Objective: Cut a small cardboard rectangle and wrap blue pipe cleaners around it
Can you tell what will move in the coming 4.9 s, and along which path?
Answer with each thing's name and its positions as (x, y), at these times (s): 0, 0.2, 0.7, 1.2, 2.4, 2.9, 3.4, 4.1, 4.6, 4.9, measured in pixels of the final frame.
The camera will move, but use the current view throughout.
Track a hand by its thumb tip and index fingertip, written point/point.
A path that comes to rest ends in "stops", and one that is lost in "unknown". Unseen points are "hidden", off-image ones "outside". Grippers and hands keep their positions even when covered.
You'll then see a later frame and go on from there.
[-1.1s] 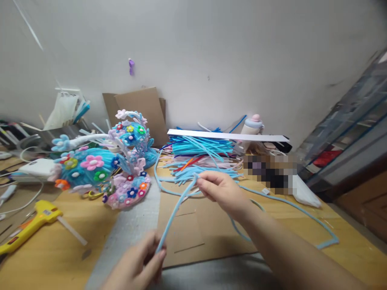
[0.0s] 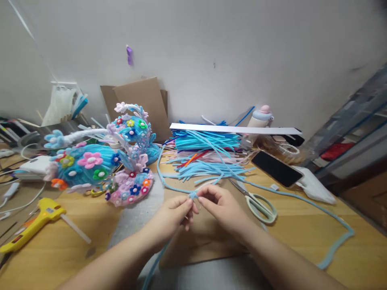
short light blue pipe cleaner: (160, 256) (173, 249) (175, 244) (175, 240) (176, 250) (174, 253) (178, 241) (178, 241) (176, 239) (172, 236)
long light blue pipe cleaner strand: (351, 232) (343, 226) (326, 221) (331, 227) (335, 226) (335, 225) (335, 228) (336, 226) (335, 228) (335, 234)
left hand: (196, 200)/(196, 214) (199, 198)/(197, 201) (197, 201)/(190, 202) (195, 201)/(192, 196) (200, 206)/(193, 207) (200, 207)/(194, 208) (194, 203)/(190, 203) (194, 202)/(190, 203) (190, 198)/(186, 198) (182, 191)/(180, 192)
right hand: (199, 198)/(197, 199) (200, 196)/(199, 196) (197, 205)/(196, 199) (200, 200)/(198, 202) (196, 201)/(196, 210) (196, 201)/(198, 208) (198, 206)/(192, 202) (197, 204)/(191, 204) (202, 204)/(195, 197) (200, 218)/(189, 215)

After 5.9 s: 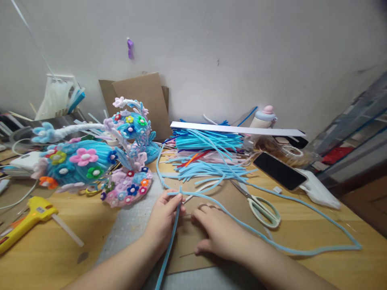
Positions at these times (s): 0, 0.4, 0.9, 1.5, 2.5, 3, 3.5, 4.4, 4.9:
short light blue pipe cleaner: (171, 242) (172, 243) (174, 243) (178, 253) (279, 189) (210, 181) (226, 183) (245, 193) (178, 146)
long light blue pipe cleaner strand: (359, 246) (360, 246) (360, 246) (377, 259) outside (259, 267) (253, 254) (256, 257) (302, 227)
left hand: (183, 194)/(179, 194) (186, 196)/(183, 197) (191, 200)/(187, 198) (203, 210)/(201, 212) (193, 172)/(200, 160) (197, 171)/(201, 172) (195, 176)/(194, 174) (188, 168)/(190, 163) (140, 152)/(129, 149)
right hand: (199, 257)/(195, 225) (201, 207)/(197, 200) (200, 203)/(194, 203) (228, 184)/(225, 179) (279, 164)/(268, 157) (201, 173)/(199, 175) (209, 176)/(204, 175) (234, 158)/(232, 156) (213, 263)/(212, 265)

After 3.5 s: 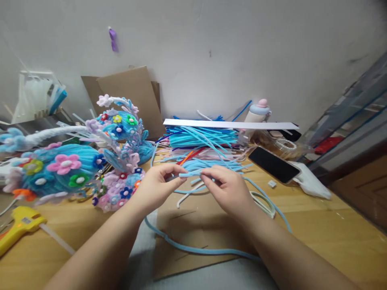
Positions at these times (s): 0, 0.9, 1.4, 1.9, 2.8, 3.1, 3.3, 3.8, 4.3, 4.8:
short light blue pipe cleaner: (221, 184) (239, 194) (164, 151) (190, 163) (197, 224) (195, 228) (182, 209) (165, 247) (171, 242) (168, 247)
long light blue pipe cleaner strand: (248, 256) (251, 263) (297, 228) (302, 151) (356, 276) (365, 254) (350, 230) (361, 244) (363, 242) (360, 240)
left hand: (188, 177)/(188, 176) (180, 171)/(182, 165) (119, 161)/(104, 159) (166, 233)/(175, 236) (176, 172)/(182, 187) (183, 173)/(184, 190) (162, 165)/(165, 177) (186, 186)/(187, 190) (188, 189)/(189, 190) (192, 191)/(190, 183)
right hand: (202, 177)/(197, 176) (228, 158)/(226, 155) (208, 269)/(207, 272) (228, 179)/(229, 177) (200, 188)/(196, 183) (195, 185)/(186, 189) (210, 172)/(204, 171) (205, 191)/(192, 184) stops

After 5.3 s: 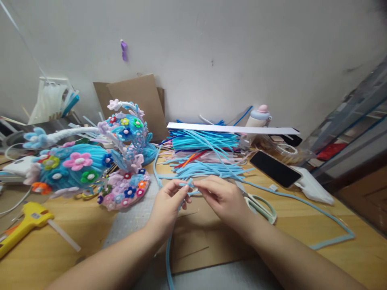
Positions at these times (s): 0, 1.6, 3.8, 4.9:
short light blue pipe cleaner: (169, 243) (164, 232) hidden (144, 267)
long light blue pipe cleaner strand: (353, 235) (300, 202) hidden (203, 256)
left hand: (191, 186)/(190, 188) (175, 174)/(176, 180) (177, 263)/(184, 256) (186, 182)/(185, 187)

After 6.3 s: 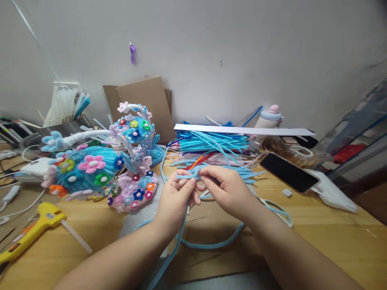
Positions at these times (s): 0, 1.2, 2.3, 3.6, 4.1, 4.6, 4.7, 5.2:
short light blue pipe cleaner: (175, 248) (175, 254) (183, 245) (178, 255) (181, 248) (181, 245) (182, 244) (180, 242)
long light blue pipe cleaner strand: (215, 246) (216, 245) (218, 246) (220, 245) stops
left hand: (199, 177)/(192, 176) (201, 182)/(198, 179) (202, 183)/(196, 180) (205, 187)/(200, 187) (203, 185)/(196, 185) (206, 184)/(200, 184) (205, 183)/(200, 183) (200, 182)/(196, 182)
right hand: (203, 178)/(199, 183) (200, 179)/(198, 180) (204, 179)/(200, 183) (202, 181)/(204, 185) (204, 179)/(198, 181) (206, 181)/(202, 189) (207, 182)/(198, 183) (209, 185)/(197, 183)

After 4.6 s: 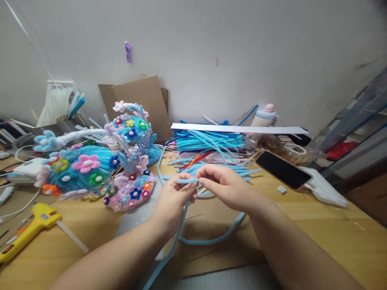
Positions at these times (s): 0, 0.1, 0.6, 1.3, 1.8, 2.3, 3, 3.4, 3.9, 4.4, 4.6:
right hand: (200, 179)/(197, 186) (202, 180)/(192, 181) (203, 182)/(192, 181) (202, 183)/(192, 181) (203, 184)/(194, 185) (197, 181)/(198, 183) (200, 181)/(191, 179) (201, 180)/(193, 177) (200, 180)/(192, 176) (199, 180)/(196, 181) (200, 179)/(196, 179)

